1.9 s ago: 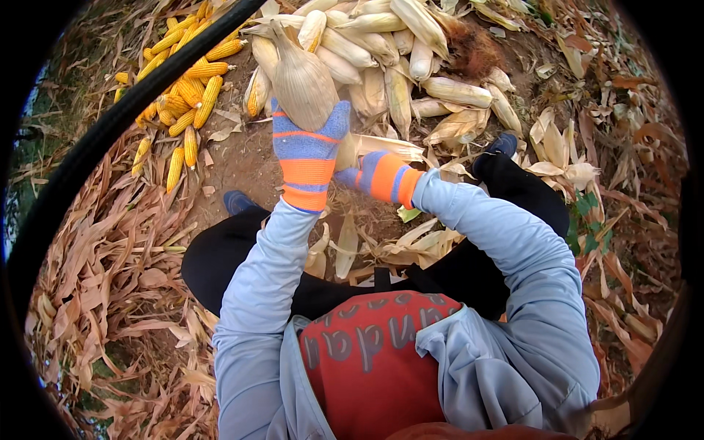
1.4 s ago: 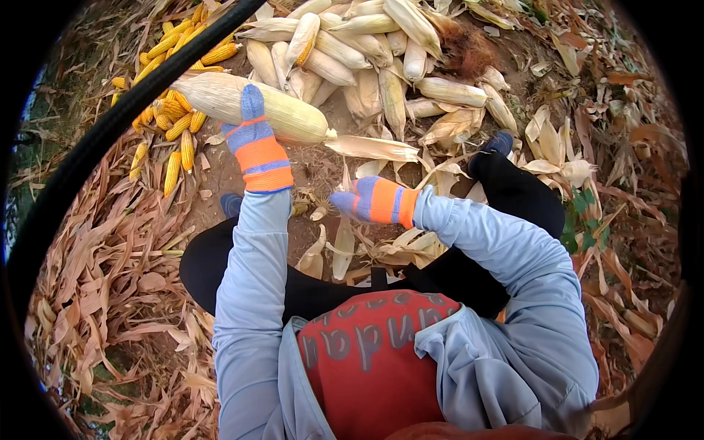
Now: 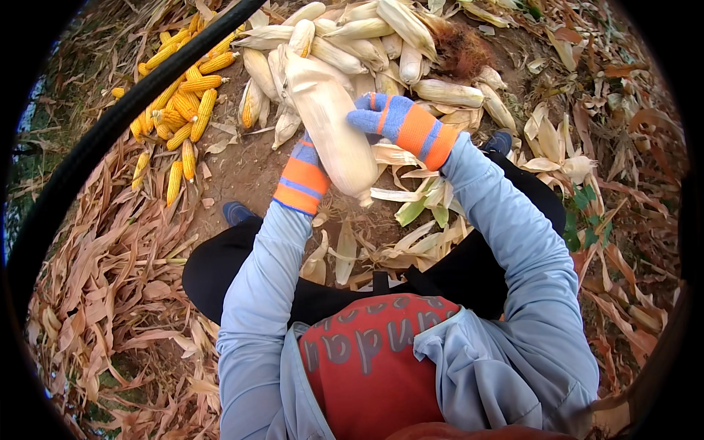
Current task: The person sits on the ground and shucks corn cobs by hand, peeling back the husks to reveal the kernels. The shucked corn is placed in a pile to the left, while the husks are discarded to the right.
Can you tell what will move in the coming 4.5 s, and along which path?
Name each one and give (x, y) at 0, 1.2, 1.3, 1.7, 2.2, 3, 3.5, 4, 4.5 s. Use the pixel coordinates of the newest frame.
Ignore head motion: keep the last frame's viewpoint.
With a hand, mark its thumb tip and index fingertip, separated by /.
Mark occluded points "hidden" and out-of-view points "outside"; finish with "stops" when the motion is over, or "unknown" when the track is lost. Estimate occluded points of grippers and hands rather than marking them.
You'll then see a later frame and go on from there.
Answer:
ear of corn: (332, 126) (324, 141) (325, 143) (321, 132) (320, 135) (340, 127) (322, 150) (310, 141) (317, 149)
left hand: (325, 127)/(335, 116) (319, 118)/(341, 107) (318, 119)/(345, 112) (291, 109)/(337, 114) (283, 118)/(330, 113) (335, 131)/(333, 113) (306, 127)/(323, 126) (297, 136)/(311, 129) (290, 124)/(313, 119)
right hand: (351, 116)/(346, 115) (356, 127)/(364, 138) (357, 136)/(366, 144) (406, 82)/(398, 109) (377, 125)/(376, 118) (357, 123)/(365, 117) (350, 147)/(352, 145) (335, 176)/(323, 148) (358, 118)/(354, 125)

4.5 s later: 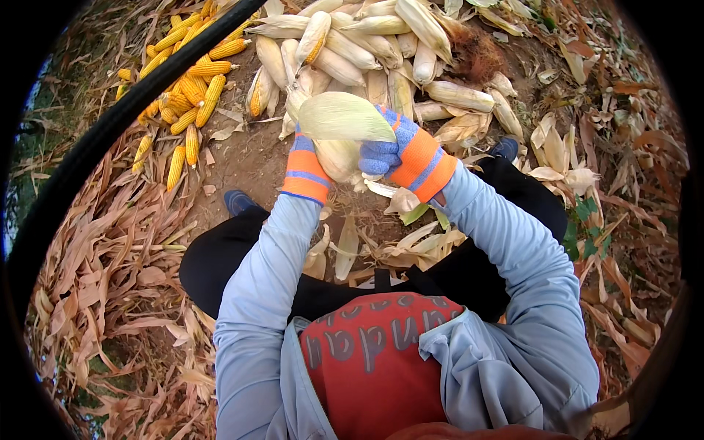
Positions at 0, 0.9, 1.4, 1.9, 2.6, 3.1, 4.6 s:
ear of corn: (328, 141) (348, 127) (352, 124) (355, 124) (324, 125) (337, 124) (245, 120)
left hand: (302, 113)/(326, 110) (347, 120)/(344, 105) (368, 132)/(349, 106) (363, 125)/(350, 104) (336, 111)/(318, 98) (363, 124)/(330, 101) (254, 98)/(224, 96)
right hand: (377, 111)/(372, 118) (368, 119)/(364, 117) (370, 116)/(367, 108) (380, 113)/(378, 110) (385, 103)/(382, 107) (368, 125)/(380, 124) (427, 72)/(423, 72)

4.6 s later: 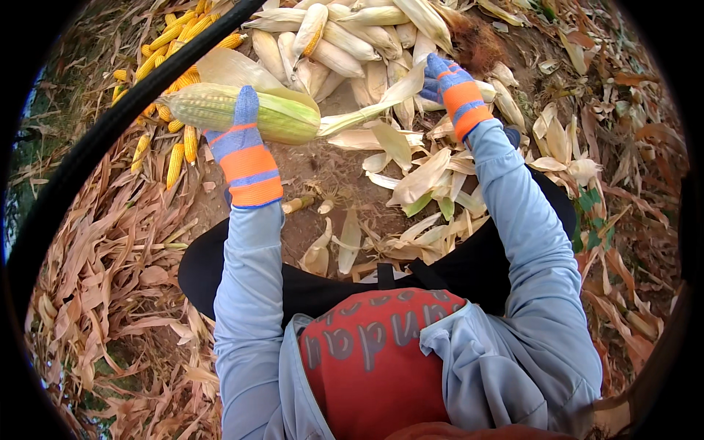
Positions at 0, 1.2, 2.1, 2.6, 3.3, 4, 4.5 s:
ear of corn: (244, 112) (277, 106) (283, 93) (290, 96) (303, 119) (325, 77) (304, 103)
left hand: (254, 89)/(223, 89) (280, 82)/(252, 87) (308, 76)/(256, 75) (282, 82)/(264, 74) (257, 90)/(284, 80) (312, 85)/(313, 66) (293, 93)/(307, 85)
right hand: (431, 62)/(427, 62) (339, 133)/(354, 114) (341, 131)/(347, 138) (345, 141)/(352, 162) (371, 159)/(368, 133) (386, 98)/(379, 80) (378, 92)/(380, 77)

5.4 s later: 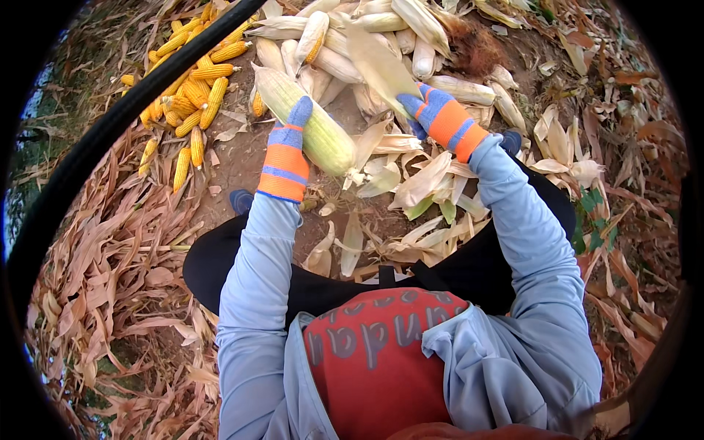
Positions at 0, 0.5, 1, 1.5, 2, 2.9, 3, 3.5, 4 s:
ear of corn: (306, 121) (331, 110) (333, 113) (342, 129) (346, 135) (358, 134) (359, 133) (359, 137) (348, 133)
left hand: (304, 104)/(308, 107) (292, 105)/(332, 97) (310, 106)/(340, 103) (345, 113)/(336, 108) (363, 128)/(339, 113) (374, 139)/(356, 115) (375, 140)/(355, 115) (378, 143)/(358, 118) (369, 137)/(355, 117)
right hand: (395, 114)/(400, 103) (353, 136)/(359, 101) (351, 124)/(358, 106) (363, 117)/(371, 113) (380, 100)/(392, 94) (376, 111)/(381, 103) (376, 112)/(381, 103) (372, 113)/(372, 111) (383, 104)/(382, 109)

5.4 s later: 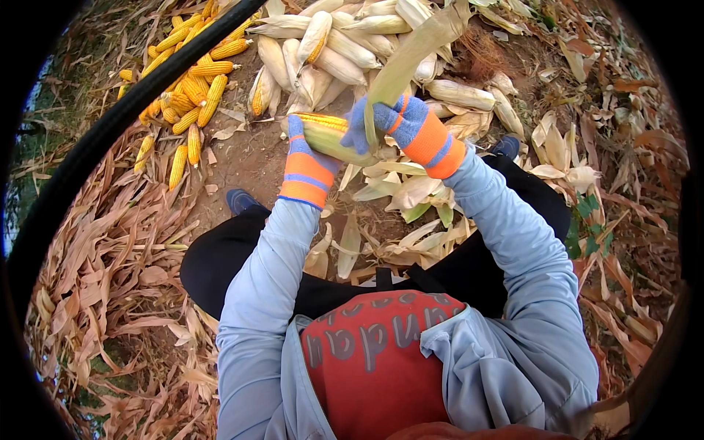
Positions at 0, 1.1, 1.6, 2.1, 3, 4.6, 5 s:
ear of corn: (330, 136) (334, 132) (326, 128) (339, 124) (328, 124) (340, 140) (327, 135)
left hand: (291, 118)/(323, 114) (331, 122)/(349, 118) (295, 105)/(344, 109) (344, 121)/(329, 106) (324, 113)/(319, 105) (339, 118)/(344, 115) (306, 106)/(337, 105)
right hand: (367, 132)/(353, 120) (360, 130)/(353, 130) (403, 136)/(406, 122) (365, 137)/(376, 133) (375, 126)/(371, 130) (401, 227)/(397, 231) (389, 152)/(387, 138)

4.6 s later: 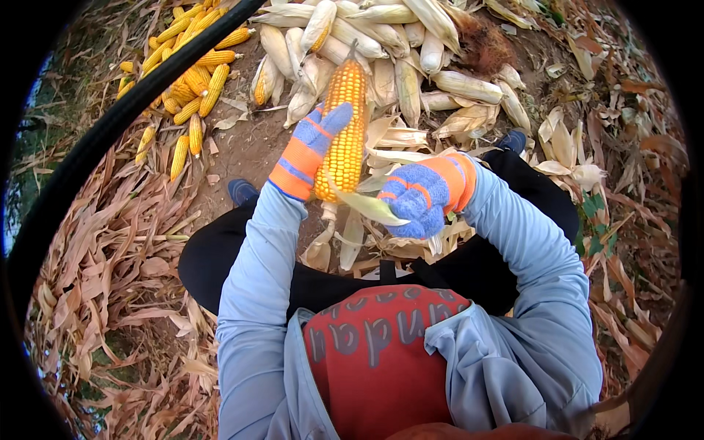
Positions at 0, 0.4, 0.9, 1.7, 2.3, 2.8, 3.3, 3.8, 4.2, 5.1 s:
ear of corn: (343, 130) (330, 125) (343, 99) (340, 121) (282, 116) (312, 127) (306, 121) (336, 114) (323, 110) (327, 112)
left hand: (342, 108)/(347, 105) (309, 96)/(341, 94) (333, 98)/(334, 88) (349, 114)/(340, 104) (252, 105)/(278, 96) (292, 112)/(315, 109) (266, 101)/(314, 95) (303, 94)/(341, 86) (310, 98)/(336, 88) (310, 101)/(324, 87)
right hand: (405, 221)/(401, 225) (393, 143)/(391, 129) (361, 154)/(379, 130) (395, 93)/(398, 97) (412, 78)/(384, 83) (362, 138)/(356, 146) (386, 123)/(381, 123) (361, 141)/(358, 137) (362, 144)/(360, 103) (374, 121)/(379, 115)

